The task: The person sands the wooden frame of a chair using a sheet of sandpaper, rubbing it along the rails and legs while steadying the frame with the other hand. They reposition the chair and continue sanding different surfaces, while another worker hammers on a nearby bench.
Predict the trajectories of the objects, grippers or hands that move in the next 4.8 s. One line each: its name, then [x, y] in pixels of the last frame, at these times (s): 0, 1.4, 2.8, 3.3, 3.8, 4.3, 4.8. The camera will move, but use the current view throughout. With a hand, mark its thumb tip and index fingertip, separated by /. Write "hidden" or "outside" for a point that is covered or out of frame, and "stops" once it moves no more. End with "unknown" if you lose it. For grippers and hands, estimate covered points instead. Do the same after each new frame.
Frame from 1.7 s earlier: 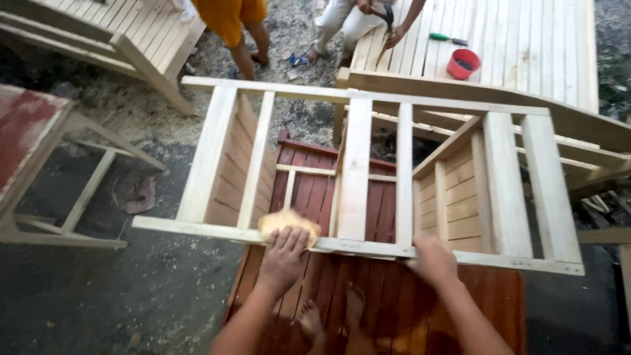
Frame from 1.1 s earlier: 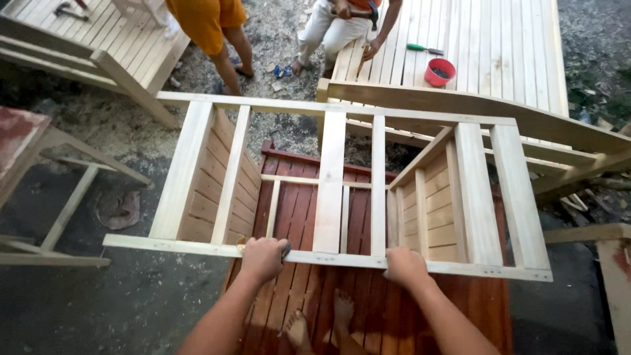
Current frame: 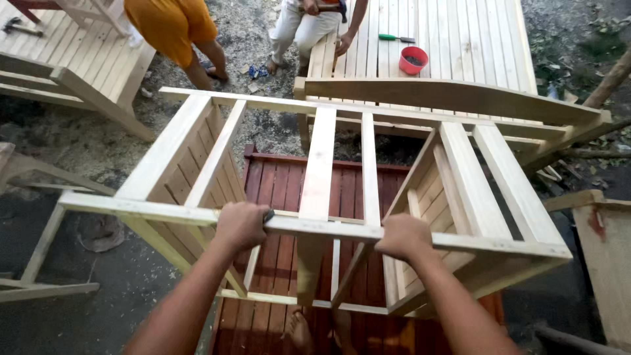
pale wooden chair frame: [314, 222] [319, 165] [342, 133] [343, 119] [342, 129] [357, 108] [370, 119]
yellow sandpaper sheet: [262, 215] [279, 119] [312, 78] [312, 60] [314, 45] [393, 66] [482, 87]
left hand: [260, 228]/[264, 226] [278, 129]/[283, 123] [311, 89]/[316, 83] [314, 69]/[319, 62] [313, 48]/[326, 43] [388, 87]/[406, 60] [448, 104]/[488, 99]
right hand: [382, 243]/[385, 235] [355, 179]/[358, 176] [454, 94]/[446, 101] [452, 64]/[439, 71] [444, 70]/[431, 76] [486, 132]/[524, 121] [477, 143]/[505, 126]

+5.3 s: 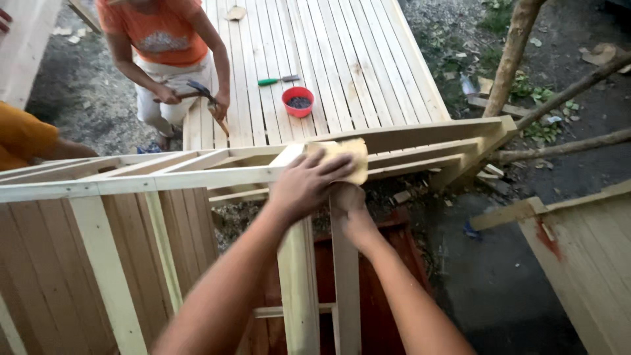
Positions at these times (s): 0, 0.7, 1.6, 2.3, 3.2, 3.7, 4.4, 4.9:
yellow sandpaper sheet: [337, 162] [290, 167] [309, 168] [310, 167] [294, 160] [325, 167] [300, 170] [331, 167]
left hand: [337, 192]/[352, 168] [288, 203]/[307, 169] [316, 197]/[331, 171] [304, 197]/[325, 173] [290, 192]/[310, 170] [312, 190]/[339, 171] [299, 200]/[319, 177] [320, 194]/[328, 183]
right hand: [337, 206]/[347, 183] [338, 207]/[361, 183] [332, 203]/[351, 179] [341, 207]/[366, 185] [361, 203]/[388, 187] [362, 203]/[386, 183] [362, 208]/[394, 190] [368, 209]/[396, 191]

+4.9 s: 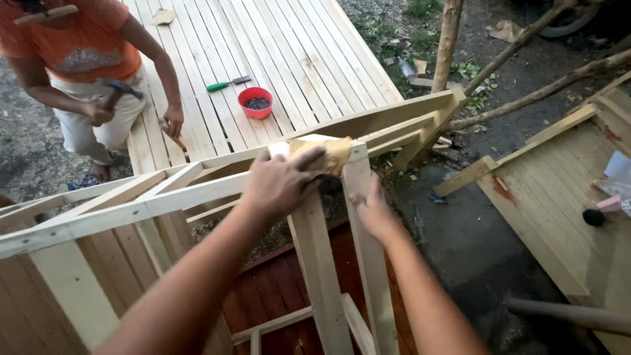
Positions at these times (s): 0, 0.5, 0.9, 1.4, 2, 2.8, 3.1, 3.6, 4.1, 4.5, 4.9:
yellow sandpaper sheet: [320, 158] [182, 194] [214, 183] [236, 181] [196, 183] [120, 217] [95, 224] [6, 229] [199, 316] [31, 236] [104, 298]
left hand: [316, 187]/[319, 175] [182, 231]/[206, 197] [200, 220]/[226, 197] [235, 207]/[238, 180] [186, 226]/[204, 209] [145, 239]/[165, 217] [105, 244]/[138, 224] [65, 228]/[34, 204] [203, 343]/[197, 300] [82, 260]/[53, 229] [149, 312]/[136, 286]
right hand: [354, 195]/[376, 173] [298, 213]/[337, 175] [295, 227]/[331, 177] [295, 230]/[334, 179] [302, 230]/[337, 179] [304, 231]/[341, 182] [305, 230]/[342, 181] [311, 225]/[347, 177] [309, 224]/[348, 178] [311, 220]/[349, 179] [326, 280]/[342, 235]

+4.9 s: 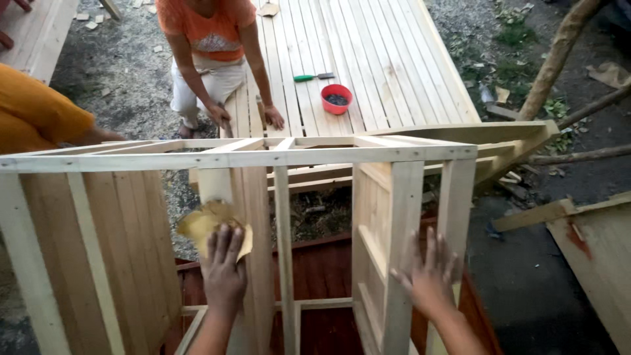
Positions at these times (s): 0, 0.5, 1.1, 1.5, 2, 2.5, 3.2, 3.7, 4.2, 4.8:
yellow sandpaper sheet: [215, 232] [349, 107] [374, 162] [322, 159] [338, 160] [323, 149] [148, 160] [274, 160] [222, 155] [191, 161]
left hand: [244, 254]/[239, 229] [352, 138]/[362, 108] [372, 185]/[391, 166] [319, 178]/[347, 158] [333, 174]/[361, 163] [324, 174]/[339, 156] [150, 185]/[166, 164] [266, 181]/[286, 168] [223, 190]/[238, 174] [176, 195]/[198, 181]
right hand: [394, 272]/[419, 234] [437, 246]/[463, 220] [406, 215]/[442, 188] [406, 212]/[446, 185] [418, 211]/[427, 215] [424, 190]/[469, 173] [395, 203]/[429, 164] [397, 203]/[432, 164] [395, 205]/[426, 164] [394, 203]/[426, 165]

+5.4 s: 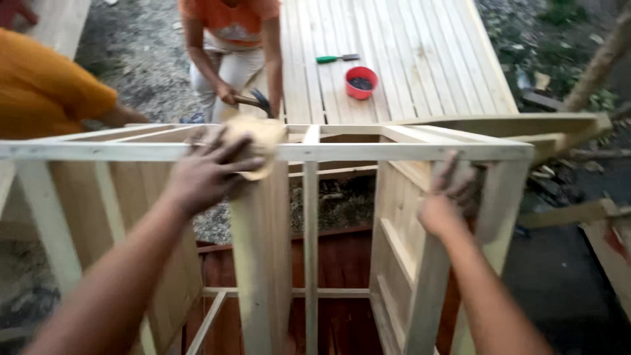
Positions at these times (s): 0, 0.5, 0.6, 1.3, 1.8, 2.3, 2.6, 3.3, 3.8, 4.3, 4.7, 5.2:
pale wooden chair frame: [256, 242] [256, 242] [256, 242] [256, 242] [256, 242] [256, 242] [256, 242] [268, 236] [275, 223] [280, 221] [281, 217] [287, 210]
yellow sandpaper sheet: [251, 146] [503, 139] [515, 159] [550, 217] [489, 182] [491, 207] [492, 208] [500, 233] [495, 256] [487, 320] [490, 291] [493, 252]
left hand: [247, 178]/[263, 163] [509, 166]/[524, 145] [506, 204]/[526, 173] [471, 182]/[473, 173] [442, 181]/[444, 153] [439, 180]/[444, 152] [440, 177]/[445, 150] [453, 186]/[465, 146] [460, 185]/[471, 143] [460, 185]/[473, 144] [460, 177]/[472, 136] [468, 176]/[476, 135]
right hand: [420, 208]/[446, 164] [502, 225]/[505, 211] [531, 237]/[538, 224] [540, 228]/[523, 236] [473, 198]/[498, 174] [480, 215]/[501, 190] [480, 224]/[502, 198] [496, 243]/[506, 222] [483, 261]/[502, 241] [485, 308]/[495, 294] [496, 284]/[490, 268] [491, 259]/[495, 248]

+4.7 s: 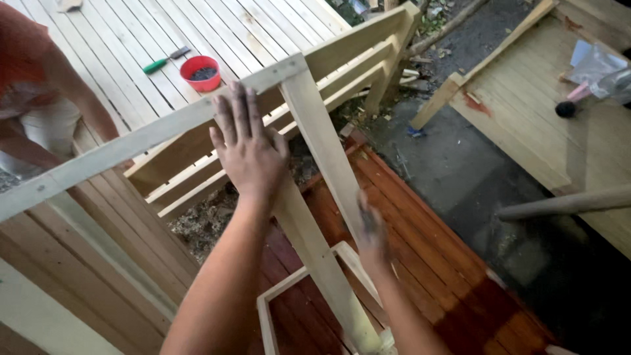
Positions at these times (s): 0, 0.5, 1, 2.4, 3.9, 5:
pale wooden chair frame: [158, 261] [164, 251] [171, 238] [191, 226] [161, 228] [159, 224]
yellow sandpaper sheet: [366, 215] [352, 180] [399, 249] [376, 205] [338, 129] [366, 200]
left hand: [268, 132]/[244, 87] [273, 127]/[248, 84] [327, 177]/[313, 154] [347, 229]/[336, 216] [301, 121]/[276, 77] [290, 123]/[282, 81]
right hand: [364, 208]/[360, 195] [350, 188]/[356, 175] [389, 247]/[390, 240] [379, 229]/[383, 227] [331, 163]/[333, 135] [364, 214]/[344, 188]

